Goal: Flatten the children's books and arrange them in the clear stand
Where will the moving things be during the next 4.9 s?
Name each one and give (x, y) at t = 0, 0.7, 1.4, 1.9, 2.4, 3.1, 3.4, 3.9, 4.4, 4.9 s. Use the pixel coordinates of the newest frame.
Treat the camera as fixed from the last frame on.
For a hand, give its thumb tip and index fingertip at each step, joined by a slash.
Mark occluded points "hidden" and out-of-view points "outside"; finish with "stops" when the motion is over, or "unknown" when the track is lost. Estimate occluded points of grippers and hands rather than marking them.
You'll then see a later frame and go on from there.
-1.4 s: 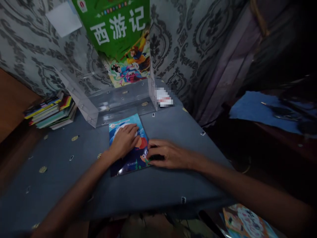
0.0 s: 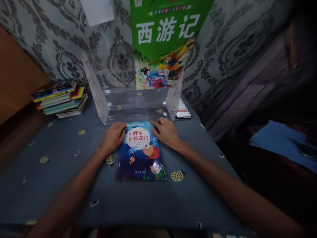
blue children's book with carp cover: (141, 148) (141, 149) (140, 148) (139, 148) (140, 147) (138, 150) (134, 157) (129, 153) (132, 145) (132, 146)
left hand: (125, 130)/(128, 128) (124, 130)/(128, 128) (122, 131)/(124, 129) (119, 127)/(118, 124) unknown
right hand: (151, 128)/(150, 122) (149, 134)/(151, 125) (154, 167)/(151, 133) (154, 167)/(151, 133) (155, 167)/(152, 134) (158, 145)/(154, 133) (160, 140)/(159, 137) (156, 155)/(152, 150) (156, 162)/(151, 150) (157, 164)/(150, 149)

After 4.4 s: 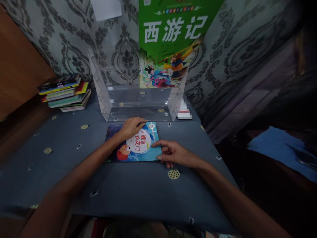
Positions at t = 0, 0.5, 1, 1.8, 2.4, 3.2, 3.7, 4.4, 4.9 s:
blue children's book with carp cover: (133, 141) (133, 143) (132, 136) (133, 136) (135, 136) (133, 135) (132, 136) (138, 149) (140, 145)
left hand: (144, 123)/(147, 122) (139, 163)/(144, 145) (138, 154)/(145, 142) (151, 151)/(152, 143) (153, 153)/(155, 143) (124, 128)/(125, 123) (125, 124)/(120, 124) (140, 174)/(140, 160) (145, 179)/(148, 164)
right hand: (155, 159)/(151, 148) (156, 161)/(150, 147) (154, 154)/(149, 142) (153, 139)/(150, 129) (156, 153)/(151, 134) (158, 154)/(150, 139) (157, 156)/(151, 140) (159, 134)/(153, 130) (155, 127)/(150, 125)

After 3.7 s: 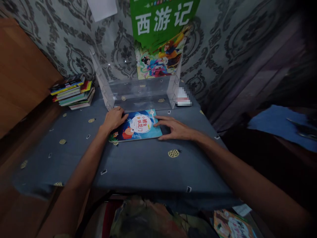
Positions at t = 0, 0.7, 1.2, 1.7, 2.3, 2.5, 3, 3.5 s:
blue children's book with carp cover: (135, 125) (140, 135) (142, 132) (143, 129) (144, 129) (144, 129) (143, 129) (139, 132)
left hand: (127, 114)/(123, 115) (143, 154)/(142, 144) (148, 159)/(150, 147) (150, 154)/(151, 143) (148, 153)/(151, 145) (148, 153)/(151, 145) (150, 155)/(151, 146) (136, 129)/(135, 124)
right hand: (158, 140)/(152, 127) (159, 121)/(154, 118) (155, 115)/(151, 115) (157, 134)/(149, 133) (156, 150)/(150, 138) (157, 151)/(150, 139) (159, 153)/(151, 141) (147, 125)/(147, 116)

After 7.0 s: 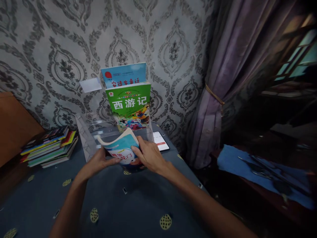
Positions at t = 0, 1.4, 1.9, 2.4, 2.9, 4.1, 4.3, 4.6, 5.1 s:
blue children's book with carp cover: (126, 152) (133, 120) (134, 120) (135, 124) stops
left hand: (121, 158)/(118, 148) (126, 122)/(111, 115) (126, 122)/(113, 115) (126, 124)/(119, 121) (124, 126)/(117, 122) (119, 118)/(113, 112) (119, 113)/(113, 104) (119, 112)/(113, 100) (118, 112)/(114, 101)
right hand: (131, 146)/(133, 144) (151, 110)/(145, 107) unknown

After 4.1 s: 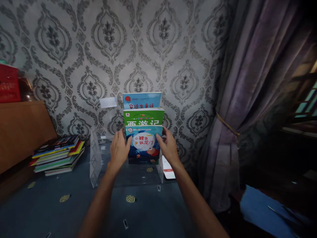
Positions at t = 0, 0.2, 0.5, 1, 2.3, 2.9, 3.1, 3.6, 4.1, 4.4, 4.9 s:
blue children's book with carp cover: (144, 145) (143, 144) (143, 144) (143, 144) (143, 145) (144, 148) stops
left hand: (130, 136)/(125, 130) (131, 131)/(127, 122) (131, 130)/(127, 118) (130, 130)/(128, 119) (128, 139)/(127, 131) (128, 144)/(125, 134) (128, 147)/(126, 139) (128, 150)/(128, 143) (129, 153)/(127, 145) (119, 159)/(118, 148) (73, 157)/(74, 154)
right hand: (156, 134)/(160, 126) (155, 127)/(156, 120) (155, 125)/(154, 120) (155, 125)/(154, 120) (156, 135)/(154, 131) (159, 138)/(159, 130) (161, 140)/(161, 131) (162, 143)/(158, 138) (162, 148)/(157, 143) (164, 161)/(162, 160) (119, 213)/(124, 229)

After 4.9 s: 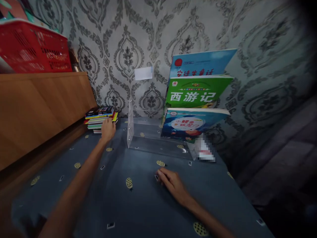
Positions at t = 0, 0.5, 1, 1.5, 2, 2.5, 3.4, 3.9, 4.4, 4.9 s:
black book with colorful cover: (101, 112) (102, 110) (101, 111) (102, 113) (100, 113) (100, 114) (100, 143) (104, 150) (106, 154) (114, 170)
left hand: (114, 123)/(114, 121) (115, 112)/(108, 108) (113, 114)/(107, 113) (109, 116)/(106, 116) (106, 118)/(105, 117) (104, 120)/(105, 116) (99, 153)/(107, 147) (102, 153)/(103, 148) (102, 148)/(98, 144) (110, 160)/(104, 156)
right hand: (158, 170)/(160, 183) (158, 171)/(159, 184) (158, 172)/(158, 183) (158, 171)/(161, 185) (158, 171)/(160, 185) (158, 172)/(160, 184) (156, 173)/(158, 184) (156, 173)/(158, 184) (157, 173)/(156, 183) (175, 165)/(169, 169)

